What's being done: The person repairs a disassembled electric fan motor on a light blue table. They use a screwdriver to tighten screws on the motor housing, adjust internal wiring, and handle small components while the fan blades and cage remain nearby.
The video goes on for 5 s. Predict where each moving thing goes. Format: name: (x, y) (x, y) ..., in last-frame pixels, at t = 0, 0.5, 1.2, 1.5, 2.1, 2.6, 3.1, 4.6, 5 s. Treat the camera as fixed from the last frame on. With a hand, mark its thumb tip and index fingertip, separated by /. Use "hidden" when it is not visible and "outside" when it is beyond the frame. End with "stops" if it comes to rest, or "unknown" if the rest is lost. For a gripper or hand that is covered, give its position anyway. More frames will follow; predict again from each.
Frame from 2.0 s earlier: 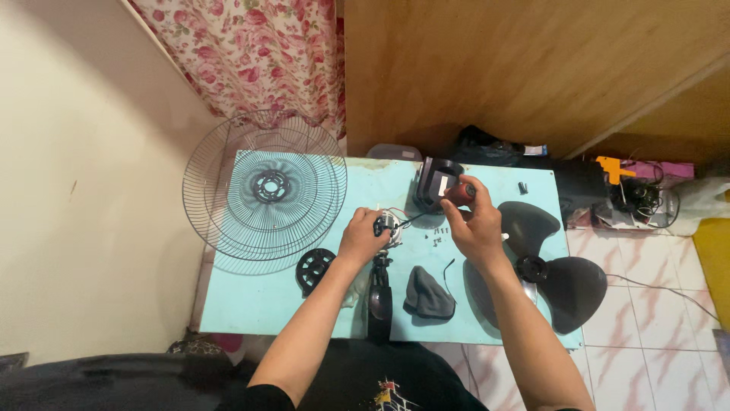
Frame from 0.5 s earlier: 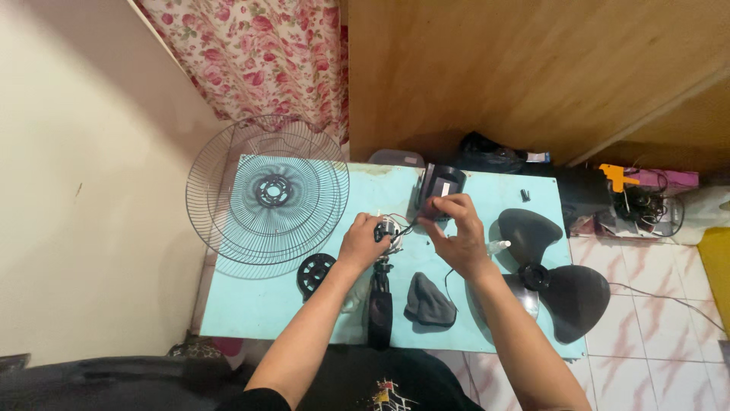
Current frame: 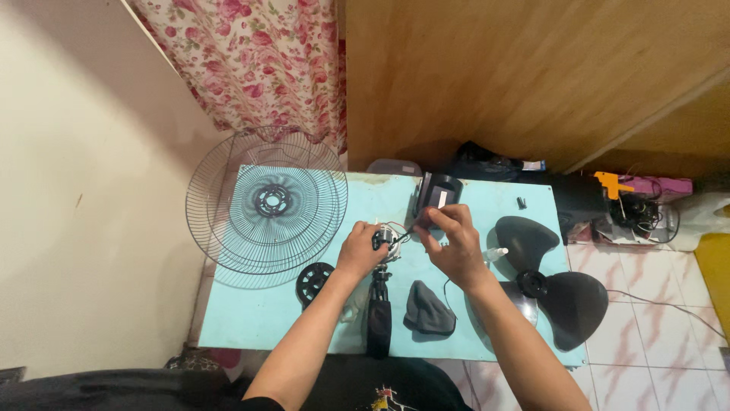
red-handled screwdriver: (417, 225) (403, 221) stops
right hand: (415, 227)/(430, 207) (411, 227)/(414, 203) (419, 217)/(422, 200) (416, 214)/(421, 199) (422, 216)/(421, 203) (406, 221)/(419, 203) (407, 219)/(416, 203) (414, 210)/(415, 193) (406, 212)/(418, 198)

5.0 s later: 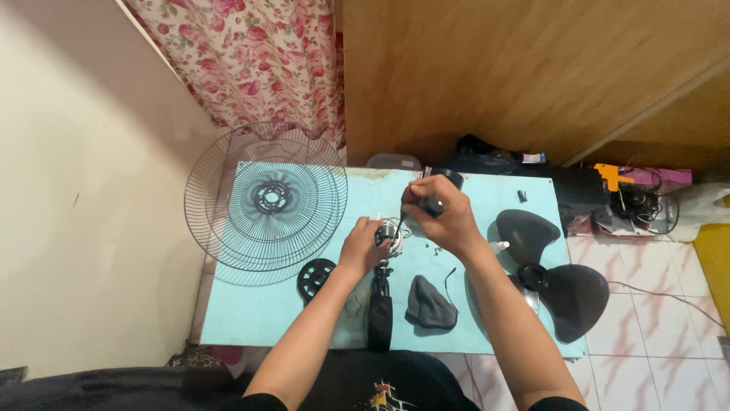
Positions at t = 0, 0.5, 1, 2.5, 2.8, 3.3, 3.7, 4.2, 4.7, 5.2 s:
red-handled screwdriver: (404, 215) (395, 216) (395, 223) (460, 229) (480, 269) (519, 279) (493, 252) (478, 245) (468, 245) (468, 245)
right hand: (406, 207)/(417, 192) (406, 205)/(415, 189) (404, 206)/(416, 194) (478, 226)/(490, 215) (475, 279)/(485, 278) (471, 289)/(465, 283) (452, 277)/(463, 281) (448, 275)/(463, 270) (447, 254)/(443, 249) (441, 253)/(444, 251)

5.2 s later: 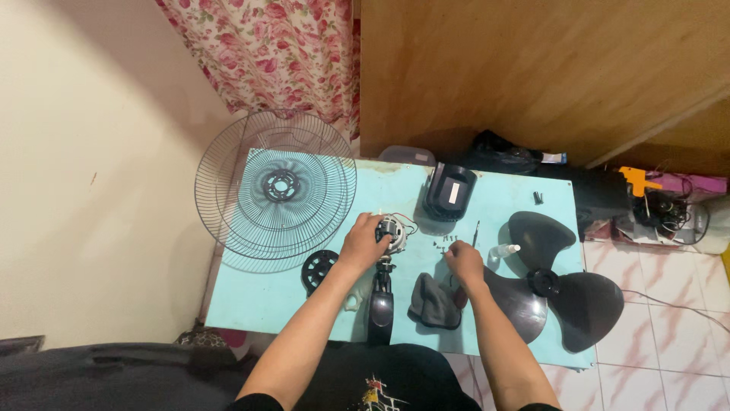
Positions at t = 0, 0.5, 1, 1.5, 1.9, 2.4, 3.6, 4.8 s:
small screw: (446, 249) (450, 230) (449, 226) (436, 232) (418, 230) (406, 231) hidden hidden
right hand: (448, 252)/(451, 251) (454, 234)/(453, 228) (453, 235)/(452, 227) (438, 237)/(437, 233) (421, 236)/(421, 231) (411, 237)/(409, 232) (449, 266)/(452, 261) (450, 260)/(444, 251)

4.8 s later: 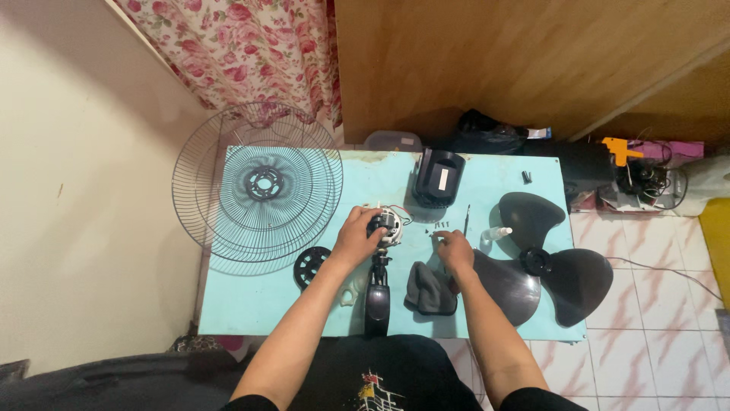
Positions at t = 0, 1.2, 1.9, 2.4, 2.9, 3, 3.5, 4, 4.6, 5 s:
small screw: hidden hidden (434, 231) (408, 233) (392, 225) (385, 224) hidden hidden hidden hidden
left hand: (384, 232)/(381, 211) (385, 232)/(381, 212) (384, 232)/(380, 211) (383, 232)/(379, 210) (382, 230)/(379, 209) (379, 228)/(378, 208) (368, 222)/(383, 205) (370, 221)/(358, 214) (371, 222)/(375, 219) (370, 221)/(374, 217)
right hand: (441, 244)/(435, 235) (440, 240)/(437, 232) (434, 236)/(435, 231) (412, 238)/(415, 234) (395, 234)/(393, 222) (394, 235)/(388, 221) (383, 225)/(382, 220) (380, 226)/(378, 220) (377, 230)/(374, 224) (374, 227)/(375, 223)

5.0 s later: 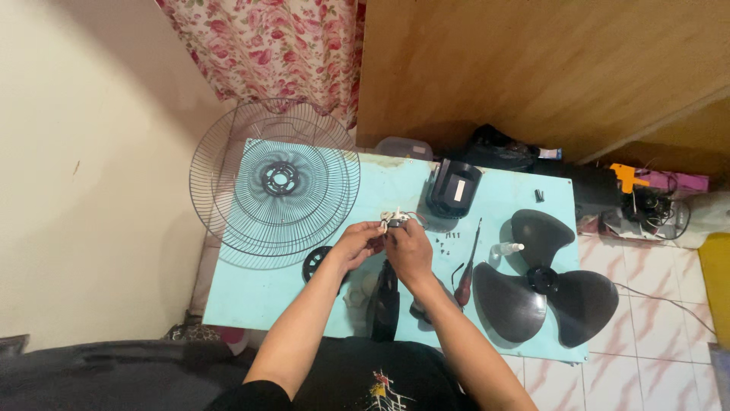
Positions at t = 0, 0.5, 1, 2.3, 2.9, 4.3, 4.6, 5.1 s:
right hand: (389, 236)/(390, 232) (387, 236)/(389, 237) (388, 236)/(392, 238) (389, 238)/(390, 236) (397, 246)/(388, 231) (395, 247)/(401, 239) (397, 247)/(404, 241) (400, 253)/(406, 243)

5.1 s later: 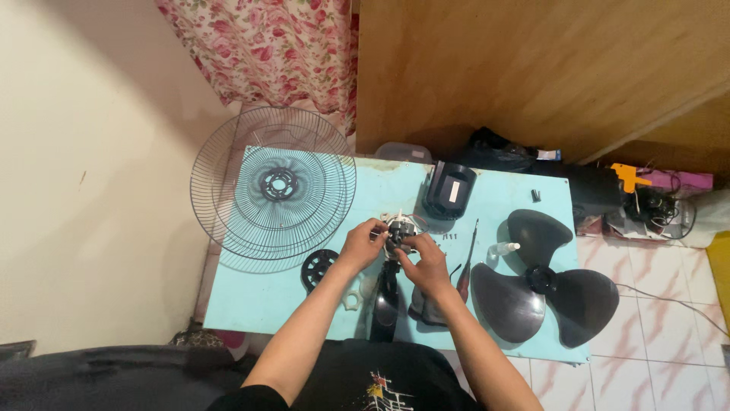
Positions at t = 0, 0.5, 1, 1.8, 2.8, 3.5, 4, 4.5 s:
red-handled screwdriver: (469, 263) (469, 263) (468, 265) (449, 228) (417, 212) (409, 217) (402, 222) (395, 222)
right hand: (398, 251)/(404, 241) (439, 252)/(439, 244) (457, 279)/(465, 275) (462, 226)/(479, 199) (419, 213)/(429, 186) (408, 219)/(417, 186) (402, 224)/(403, 190) (394, 226)/(396, 197)

